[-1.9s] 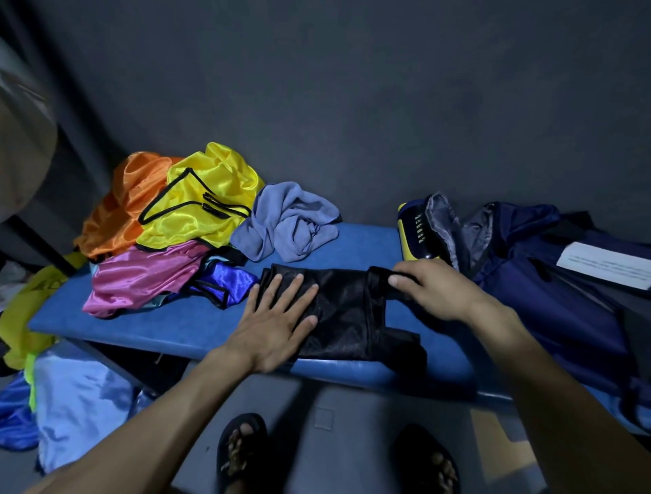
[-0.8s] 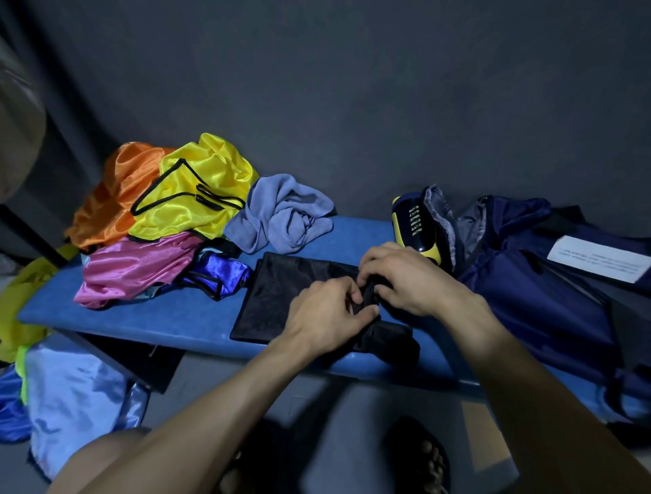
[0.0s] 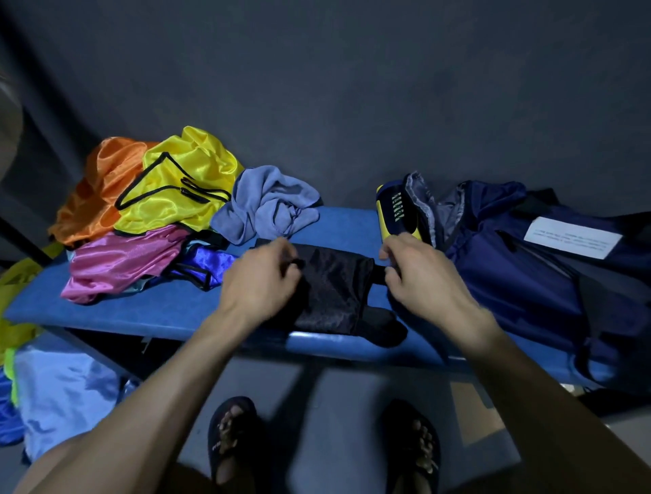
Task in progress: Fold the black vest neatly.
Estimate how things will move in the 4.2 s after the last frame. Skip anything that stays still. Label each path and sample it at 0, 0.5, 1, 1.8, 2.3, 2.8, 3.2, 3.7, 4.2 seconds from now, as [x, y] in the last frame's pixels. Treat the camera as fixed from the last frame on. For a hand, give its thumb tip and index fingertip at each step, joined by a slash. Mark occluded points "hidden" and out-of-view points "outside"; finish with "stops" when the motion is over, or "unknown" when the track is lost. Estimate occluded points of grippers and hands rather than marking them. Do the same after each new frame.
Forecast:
black vest: [317, 289] [310, 290] [304, 292] [301, 302] [302, 297] [328, 367] [330, 300] [319, 269] [317, 273]
left hand: [294, 263]/[293, 256] [255, 307]/[231, 321] [256, 318]/[230, 334] [237, 298]/[225, 285] [299, 324]/[298, 304] [321, 303]/[312, 272] [306, 245]/[307, 240] [277, 306]/[292, 279] [285, 342]/[300, 308]
right hand: [391, 264]/[384, 258] [361, 323]/[376, 334] [373, 312]/[370, 316] [372, 350]/[366, 354] [325, 313]/[320, 338] [363, 343]/[360, 326] [363, 250]/[357, 241] [366, 311]/[348, 287] [353, 336]/[335, 317]

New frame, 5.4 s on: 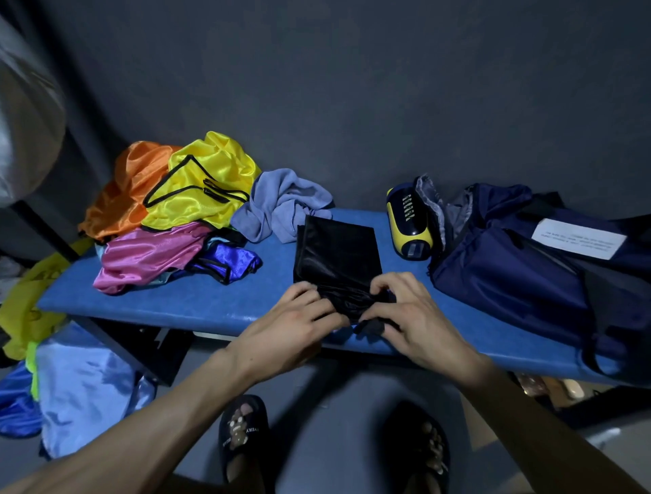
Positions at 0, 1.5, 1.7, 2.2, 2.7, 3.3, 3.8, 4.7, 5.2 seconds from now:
black vest: [339, 270] [337, 282] [338, 284] [339, 282] [338, 278] [338, 276] [337, 278] [336, 298] [339, 291]
left hand: [313, 332]/[343, 319] [310, 340]/[326, 339] [301, 347]/[308, 350] [319, 347]/[318, 342] [326, 283]/[301, 301] [329, 285]/[320, 289] [327, 325]/[313, 296] [307, 279]/[300, 305] [306, 259]/[295, 291]
right hand: [374, 325]/[363, 321] [376, 306]/[380, 311] [376, 302]/[376, 305] [380, 303]/[379, 309] [368, 287]/[381, 272] [364, 293]/[373, 297] [368, 331]/[370, 297] [372, 298]/[373, 307] [378, 268]/[379, 258]

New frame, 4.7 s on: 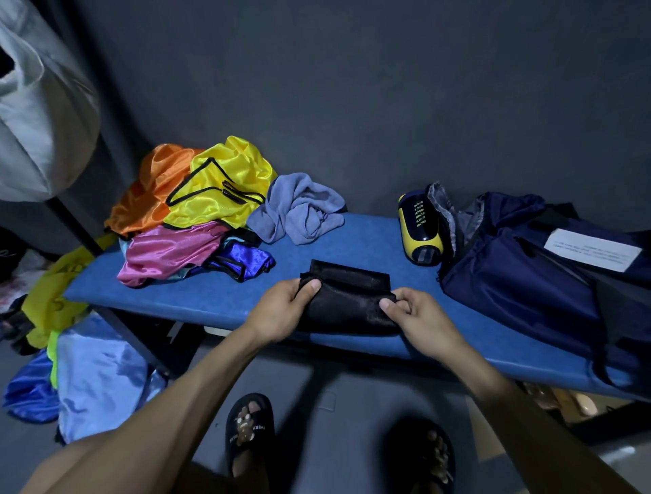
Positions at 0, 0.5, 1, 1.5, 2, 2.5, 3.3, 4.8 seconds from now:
black vest: [346, 299] [349, 296] [350, 299] [347, 303] [344, 305] [340, 309] [338, 311] [365, 233]
left hand: [318, 279]/[311, 305] [318, 260]/[307, 291] [321, 257]/[303, 279] [323, 269]/[325, 268] [337, 262]/[321, 267] [326, 267]/[313, 273] [329, 272]/[315, 284] [358, 217]/[362, 209]
right hand: [381, 300]/[382, 309] [388, 271]/[389, 262] [386, 266]/[386, 259] [375, 271]/[379, 278] [361, 277]/[370, 274] [362, 269]/[367, 278] [354, 264]/[368, 274] [374, 199]/[372, 196]

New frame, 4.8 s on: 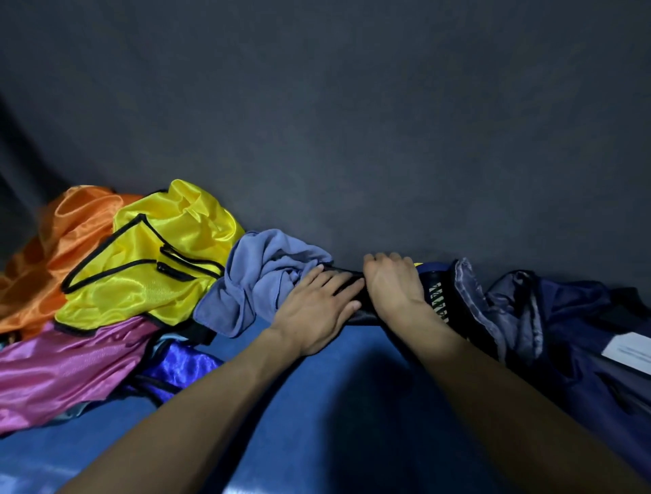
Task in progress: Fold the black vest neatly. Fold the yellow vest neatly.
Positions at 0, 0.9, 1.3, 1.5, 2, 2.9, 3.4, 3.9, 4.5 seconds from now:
yellow vest with black trim: [153, 260] [153, 260] [153, 260] [153, 260] [148, 251] [220, 254] [274, 423] hidden outside
left hand: [355, 300]/[359, 281] [346, 312]/[346, 271] [331, 300]/[344, 269] [251, 305]/[266, 293] [128, 228]/[111, 225] [131, 322]/[71, 299] [40, 219]/[91, 127] unknown
right hand: [375, 270]/[372, 263] [364, 312]/[374, 269] [353, 317]/[353, 271] [311, 316]/[305, 272] [237, 337]/[242, 298] unknown

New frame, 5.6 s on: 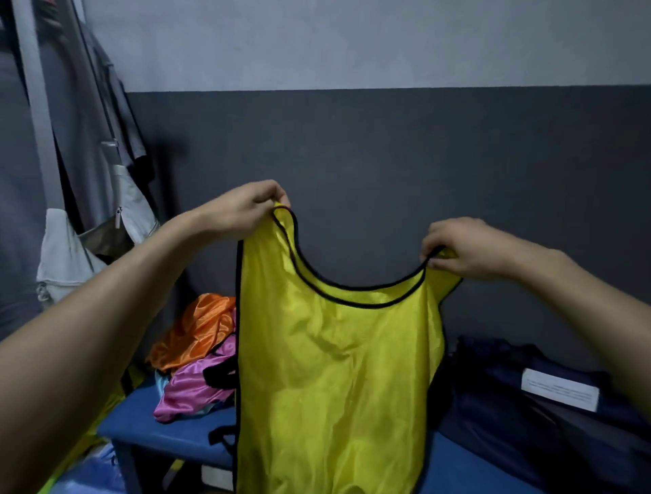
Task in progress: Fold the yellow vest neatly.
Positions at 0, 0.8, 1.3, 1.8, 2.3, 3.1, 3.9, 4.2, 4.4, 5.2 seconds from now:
yellow vest with black trim: [336, 377] [341, 369] [343, 357] [373, 366] [366, 368] [330, 367] [350, 353] [323, 353] [308, 359] [321, 362]
left hand: [276, 202]/[288, 210] [378, 254]/[350, 253] [374, 239]/[366, 244] [325, 207]/[305, 219] [275, 204]/[244, 214] [350, 201]/[351, 216] [347, 209]/[344, 203] [348, 213]/[345, 195] [348, 215]/[339, 207] [345, 208]/[345, 200]
right hand: [426, 262]/[421, 262] [368, 241]/[349, 219] [378, 210]/[378, 237] [405, 169]/[434, 186] [441, 189]/[459, 208] [342, 181]/[343, 211] [361, 211]/[366, 191] [371, 223]/[386, 209] [379, 236]/[395, 216] [341, 209]/[347, 213]

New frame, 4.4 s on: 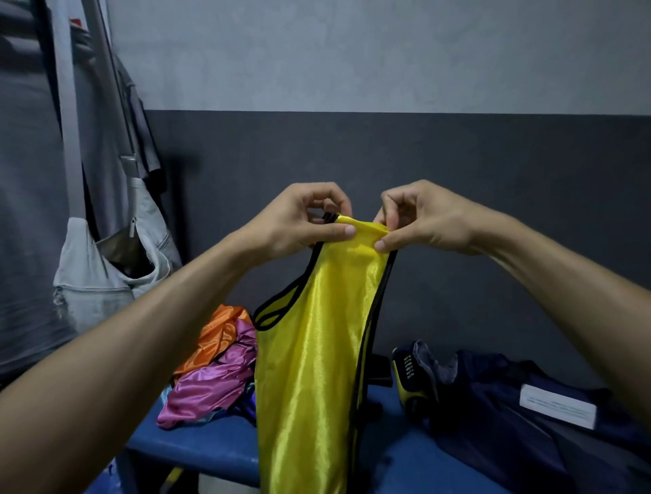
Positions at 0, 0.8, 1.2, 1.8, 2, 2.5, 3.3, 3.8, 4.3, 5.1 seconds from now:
yellow vest with black trim: [313, 365] [325, 368] [320, 388] [320, 392] [326, 401] [301, 344] [344, 419] [345, 428] [350, 426] [350, 425]
left hand: [353, 231]/[345, 223] [351, 225]/[350, 217] [341, 232]/[332, 238] [257, 223]/[256, 227] [236, 242]/[236, 246] [196, 264]/[197, 266] [371, 442]/[374, 414] [364, 460]/[359, 454] [379, 447]/[377, 442] [381, 450]/[379, 448]
right hand: [381, 251]/[396, 233] [346, 225]/[352, 228] [319, 321]/[328, 300] [363, 423]/[380, 403] [380, 430]/[377, 426] [378, 379]/[379, 370] [397, 477]/[392, 444] [419, 464]/[420, 467] [415, 441]/[413, 443] [393, 439]/[397, 435]

